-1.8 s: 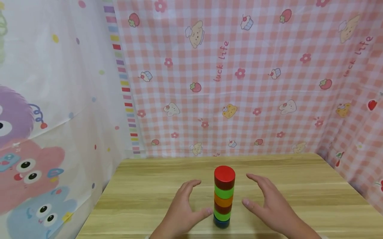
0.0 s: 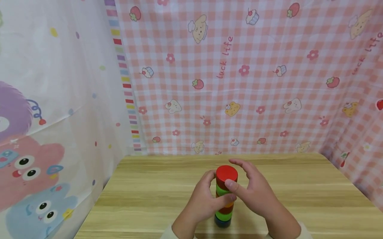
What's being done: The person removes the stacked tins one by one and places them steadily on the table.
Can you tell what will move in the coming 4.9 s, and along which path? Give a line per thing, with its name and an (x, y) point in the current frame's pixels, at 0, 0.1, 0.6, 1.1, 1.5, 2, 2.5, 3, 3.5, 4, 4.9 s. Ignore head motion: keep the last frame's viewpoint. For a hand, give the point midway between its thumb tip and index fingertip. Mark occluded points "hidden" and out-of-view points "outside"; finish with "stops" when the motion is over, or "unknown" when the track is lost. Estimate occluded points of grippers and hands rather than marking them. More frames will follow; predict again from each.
red round tin: (227, 176) (227, 176) (227, 176) (227, 175) (227, 175) (227, 175) (231, 172) (233, 169) (237, 167) stops
right hand: (224, 167) (224, 167) (223, 170) (221, 172) (222, 172) (222, 171) (226, 168) (229, 165) (232, 162) stops

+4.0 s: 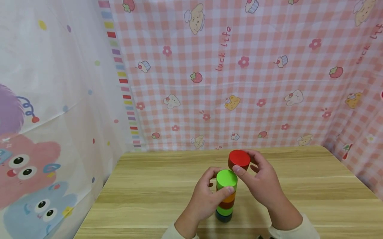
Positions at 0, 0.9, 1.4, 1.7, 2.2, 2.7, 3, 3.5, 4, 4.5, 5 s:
red round tin: (239, 160) (238, 160) (237, 161) (236, 163) (233, 167) (233, 169) (233, 170) (234, 172) (236, 173) (239, 177) (239, 181)
right hand: (234, 156) (234, 155) (232, 157) (231, 159) (229, 163) (228, 167) (228, 168) (228, 170) (228, 172) (226, 176) (225, 179)

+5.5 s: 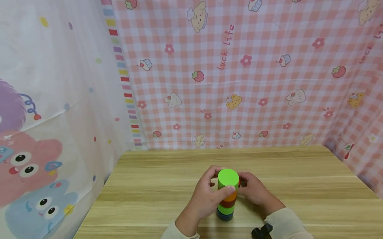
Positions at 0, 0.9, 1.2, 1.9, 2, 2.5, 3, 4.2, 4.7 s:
green round tin: (228, 179) (228, 179) (228, 179) (228, 179) (228, 179) (228, 179) (229, 180) (234, 175) (241, 172)
left hand: (229, 175) (229, 175) (229, 174) (230, 177) (230, 178) (229, 181) stops
right hand: (226, 178) (236, 158) (235, 157) (230, 162) (228, 163) (223, 172) (222, 174) (227, 170) (234, 167)

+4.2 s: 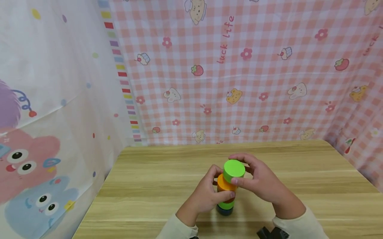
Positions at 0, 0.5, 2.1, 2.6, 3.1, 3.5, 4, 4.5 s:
green round tin: (234, 171) (241, 168) (252, 168) (252, 170) (253, 172) (253, 174) (251, 176) (251, 178)
right hand: (227, 166) (233, 163) (245, 164) (246, 165) (246, 167) (245, 168) (244, 172) (244, 174)

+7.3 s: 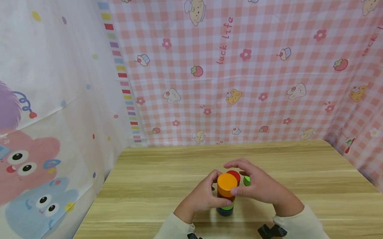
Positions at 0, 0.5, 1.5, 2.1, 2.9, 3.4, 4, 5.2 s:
orange round tin: (227, 185) (227, 184) (232, 179) (241, 173) (249, 168) (256, 167) (264, 168) (270, 175)
right hand: (224, 175) (222, 181) (225, 176) (234, 168) (242, 165) (248, 164) (256, 164) (262, 171)

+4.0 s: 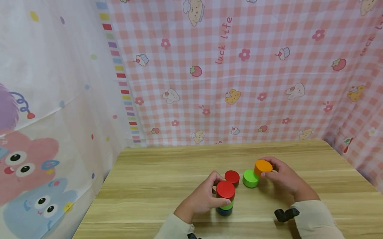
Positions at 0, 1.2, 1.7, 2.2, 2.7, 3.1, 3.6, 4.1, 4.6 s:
orange round tin: (263, 168) (269, 175) (269, 176) stops
right hand: (256, 164) (261, 171) (261, 174) (261, 171) (261, 159) (258, 156) (250, 157) (243, 161) (238, 166)

